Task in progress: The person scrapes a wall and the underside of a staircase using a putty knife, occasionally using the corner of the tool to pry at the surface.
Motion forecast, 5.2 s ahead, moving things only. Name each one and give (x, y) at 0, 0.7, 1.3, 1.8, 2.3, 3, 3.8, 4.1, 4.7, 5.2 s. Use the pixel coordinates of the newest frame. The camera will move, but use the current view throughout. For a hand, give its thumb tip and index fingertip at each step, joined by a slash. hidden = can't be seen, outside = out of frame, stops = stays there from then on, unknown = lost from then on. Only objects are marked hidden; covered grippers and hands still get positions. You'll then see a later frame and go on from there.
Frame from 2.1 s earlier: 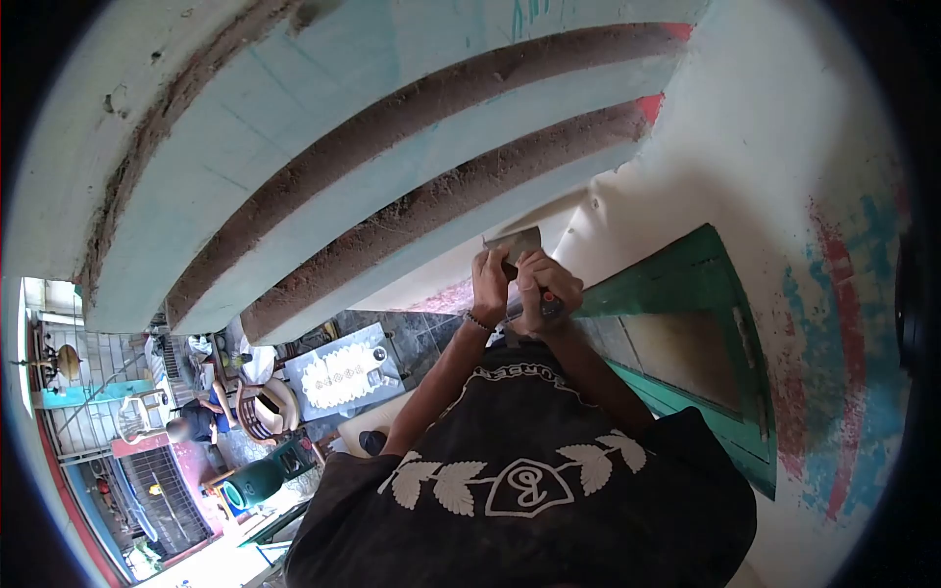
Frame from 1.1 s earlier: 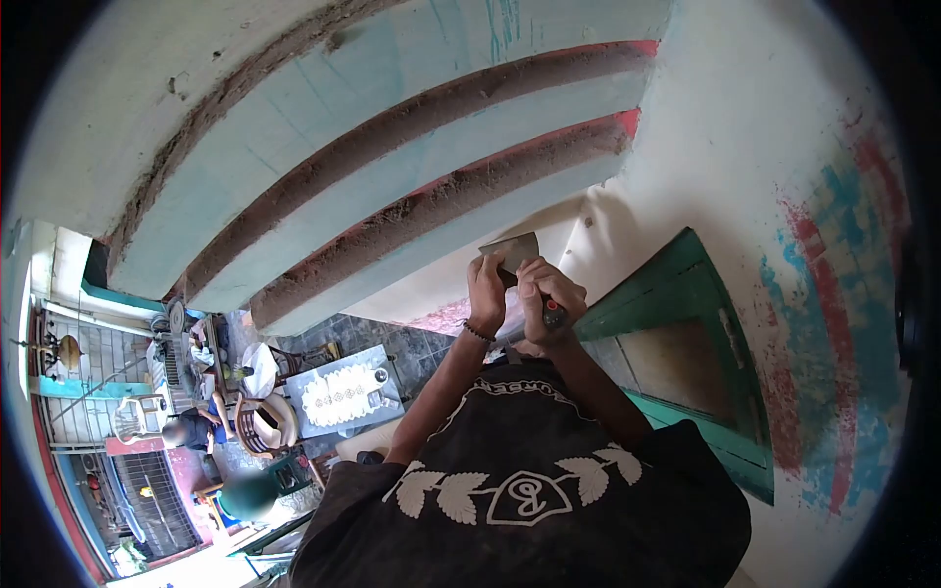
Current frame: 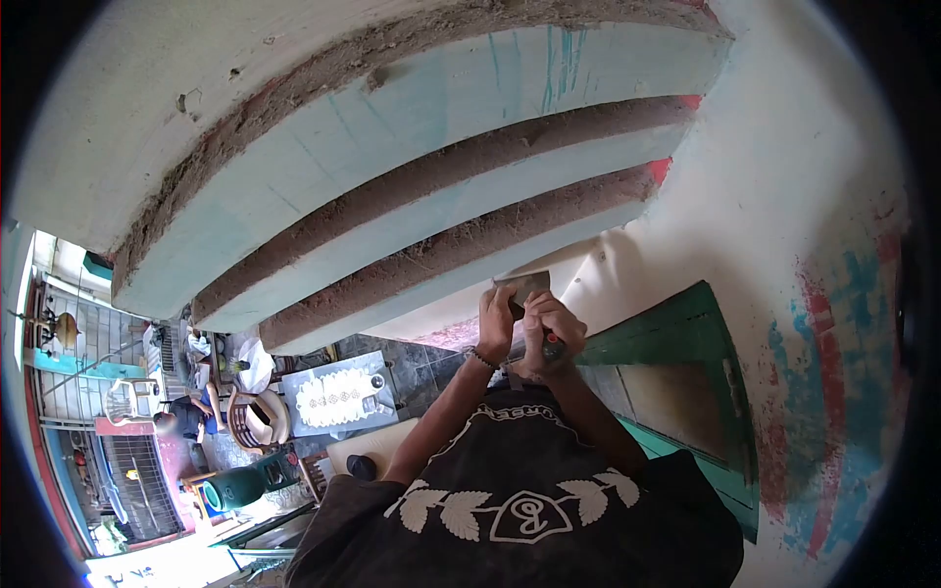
left hand: (513, 301)/(514, 287) (519, 298)/(521, 289) (517, 302)/(506, 287) (515, 299)/(509, 286) (518, 296)/(507, 281) (515, 299)/(510, 284) (506, 289)/(507, 285) (510, 293)/(505, 285) (508, 278)/(521, 289) (505, 280)/(520, 293)

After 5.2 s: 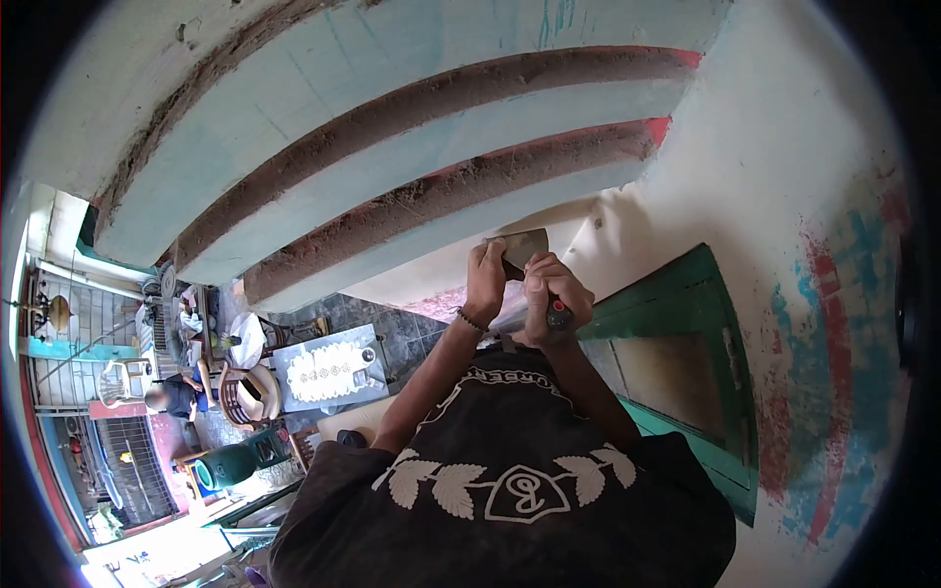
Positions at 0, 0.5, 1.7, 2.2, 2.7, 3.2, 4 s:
left hand: (499, 239)/(514, 253) (513, 249)/(508, 246) (524, 259)/(515, 245) (520, 273)/(514, 254) (518, 266)/(509, 245) (519, 261)/(514, 249) (509, 262)/(515, 253)
right hand: (535, 272)/(539, 285) (534, 282)/(535, 289) (529, 250)/(532, 265) (523, 263)/(527, 273) (534, 267)/(537, 276) (536, 269)/(536, 279) (526, 269)/(527, 281)

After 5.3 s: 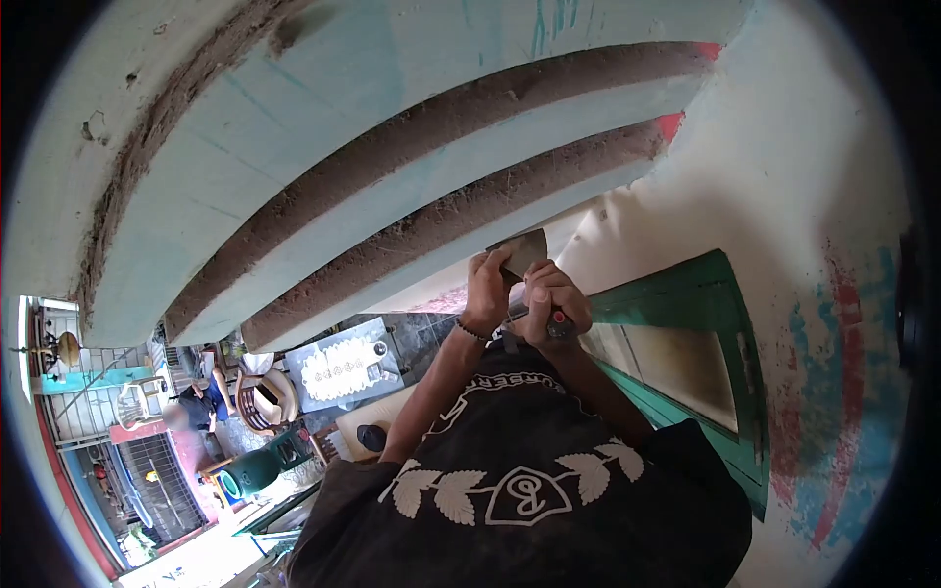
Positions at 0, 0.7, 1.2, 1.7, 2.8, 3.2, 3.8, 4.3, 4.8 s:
right hand: (541, 283)/(542, 294) (530, 280)/(529, 289) (541, 284)/(542, 299) (540, 299)/(540, 311) (524, 288)/(527, 298) (525, 289)/(528, 295) (516, 299)/(522, 304) (531, 293)/(537, 295) (520, 292)/(527, 295)

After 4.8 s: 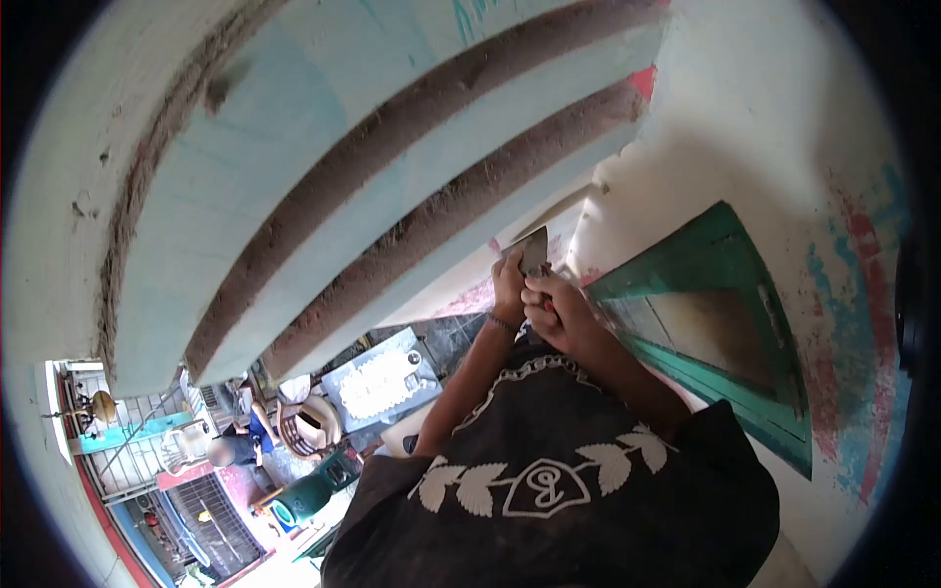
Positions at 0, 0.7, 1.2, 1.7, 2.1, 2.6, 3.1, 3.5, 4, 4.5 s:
putty knife with black and red handle: (534, 265) (541, 259) (543, 265) (547, 261) (552, 266) (553, 257) stops
left hand: (518, 249)/(535, 250) (519, 247)/(535, 248) (528, 247)/(539, 246) (525, 244)/(538, 239) (530, 239)/(538, 245) (527, 237)/(542, 234) (528, 236)/(549, 234) (536, 243)/(543, 235) (535, 245)/(542, 238) (537, 243)/(534, 229)
right hand: (532, 280)/(539, 283) (540, 268)/(548, 276) (545, 271)/(555, 280) (549, 272)/(559, 279) (558, 278)/(563, 280) (560, 265)/(570, 277) (552, 265)/(564, 282) (549, 267)/(562, 285) (544, 261)/(555, 279) (566, 259)/(582, 279)

